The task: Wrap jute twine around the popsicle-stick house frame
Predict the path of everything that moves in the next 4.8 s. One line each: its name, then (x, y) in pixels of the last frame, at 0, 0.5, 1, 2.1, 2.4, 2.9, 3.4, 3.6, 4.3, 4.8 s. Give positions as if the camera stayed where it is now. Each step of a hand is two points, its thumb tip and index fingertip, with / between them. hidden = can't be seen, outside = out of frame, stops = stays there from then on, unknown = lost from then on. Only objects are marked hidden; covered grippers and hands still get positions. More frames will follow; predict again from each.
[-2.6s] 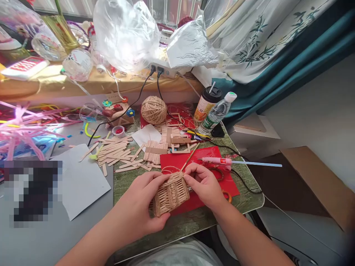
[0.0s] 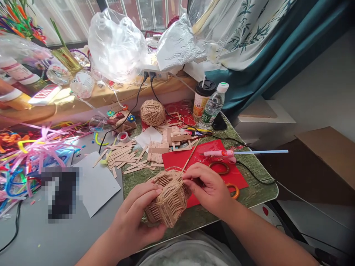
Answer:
twine-wrapped popsicle-stick house frame: (167, 198) (170, 206) (166, 206) (168, 191) (167, 187) (166, 187) (164, 190) stops
left hand: (159, 214)/(161, 192) (159, 221)/(157, 193) (150, 229)/(149, 188) (168, 208)/(170, 180) (162, 203)/(161, 178) (158, 201)/(162, 179) (150, 203)/(163, 176) (166, 207)/(168, 176) (164, 202)/(165, 180) (163, 202)/(164, 183)
right hand: (186, 181)/(181, 179) (188, 187)/(182, 178) (186, 185)/(177, 179) (174, 183)/(167, 180) (181, 180)/(177, 176) (180, 178)/(178, 180) (174, 178)/(170, 172) (173, 178)/(168, 173) (178, 179)/(173, 178) (176, 180)/(173, 179)

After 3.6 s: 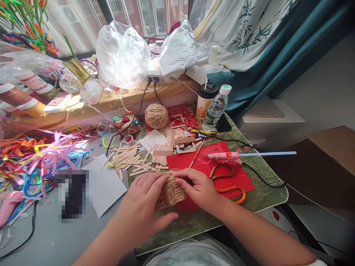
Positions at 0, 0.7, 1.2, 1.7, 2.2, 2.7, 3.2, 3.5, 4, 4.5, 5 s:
twine-wrapped popsicle-stick house frame: (169, 192) (170, 193) (169, 192) (170, 198) (169, 200) (167, 206) (164, 204) (163, 207) (160, 207) (160, 205) (161, 205)
left hand: (171, 209)/(173, 178) (169, 204)/(170, 183) (168, 204)/(169, 185) (168, 219)/(162, 193) (165, 219)/(158, 194) (172, 222)/(168, 183) (162, 216)/(164, 188) (160, 220)/(162, 192) (155, 223)/(158, 193) (154, 222)/(156, 193) (156, 226)/(154, 199)
right hand: (178, 181)/(172, 176) (183, 181)/(178, 181) (181, 182)/(177, 182) (185, 187)/(181, 186) (183, 186)/(179, 181) (173, 193)/(168, 193) (178, 189)/(175, 191) (178, 189)/(177, 190) (175, 188)/(177, 191) (179, 187)/(178, 187) (180, 187)/(181, 182)

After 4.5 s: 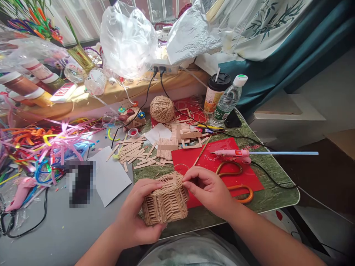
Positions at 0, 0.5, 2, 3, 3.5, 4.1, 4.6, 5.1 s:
twine-wrapped popsicle-stick house frame: (165, 199) (166, 200) (171, 199) (170, 199) (174, 196) stops
left hand: (159, 215)/(161, 187) (160, 219)/(159, 193) (163, 222)/(158, 190) (179, 210)/(174, 181) (175, 207)/(176, 183) (173, 212)/(168, 189) (173, 212)/(164, 185) (172, 184)/(176, 180)
right hand: (185, 183)/(184, 182) (186, 183)/(187, 178) (188, 181)/(181, 175) (172, 183)/(173, 181) (183, 180)/(185, 180) (188, 180)/(188, 181) (185, 180)/(178, 179) (181, 180)/(176, 181)

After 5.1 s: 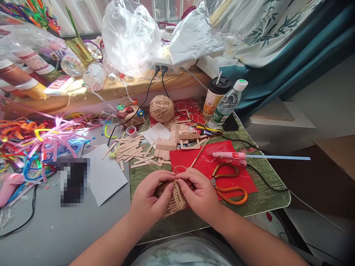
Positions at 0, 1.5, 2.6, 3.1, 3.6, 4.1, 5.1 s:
twine-wrapped popsicle-stick house frame: (172, 198) (169, 205) (170, 203) (174, 197) (172, 201) (170, 203) (167, 206)
left hand: (171, 185)/(175, 180) (168, 220)/(167, 190) (162, 227)/(158, 186) (170, 216)/(163, 180) (181, 214)/(172, 184) (175, 217)/(167, 188) (161, 220)/(158, 193)
right hand: (180, 180)/(174, 181) (186, 187)/(180, 184) (187, 182)/(180, 178) (186, 181)/(181, 183) (180, 186)/(177, 183) (183, 186)/(184, 188) (178, 189)/(173, 186)

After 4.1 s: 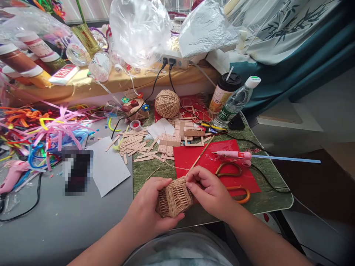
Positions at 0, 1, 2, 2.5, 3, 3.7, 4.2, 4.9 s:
left hand: (178, 212)/(172, 183) (165, 213)/(163, 187) (175, 206)/(173, 191) (165, 191)/(173, 188) stops
right hand: (188, 182)/(189, 184) (182, 184)/(177, 181) (180, 188)/(175, 187) (181, 187)/(176, 185) (191, 181)/(185, 181) (216, 175)/(214, 180) (208, 175)/(205, 182) (205, 175)/(203, 180)

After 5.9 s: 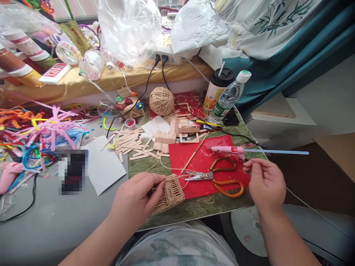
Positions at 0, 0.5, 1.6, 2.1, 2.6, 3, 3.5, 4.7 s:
pink hot glue gun with long glue stick: (229, 151) (229, 151) (229, 151) (230, 151) (219, 168) (204, 192) stops
right hand: (252, 163)/(251, 160) (229, 165)/(230, 162) (203, 168)/(200, 162) (230, 159)/(241, 148) unknown

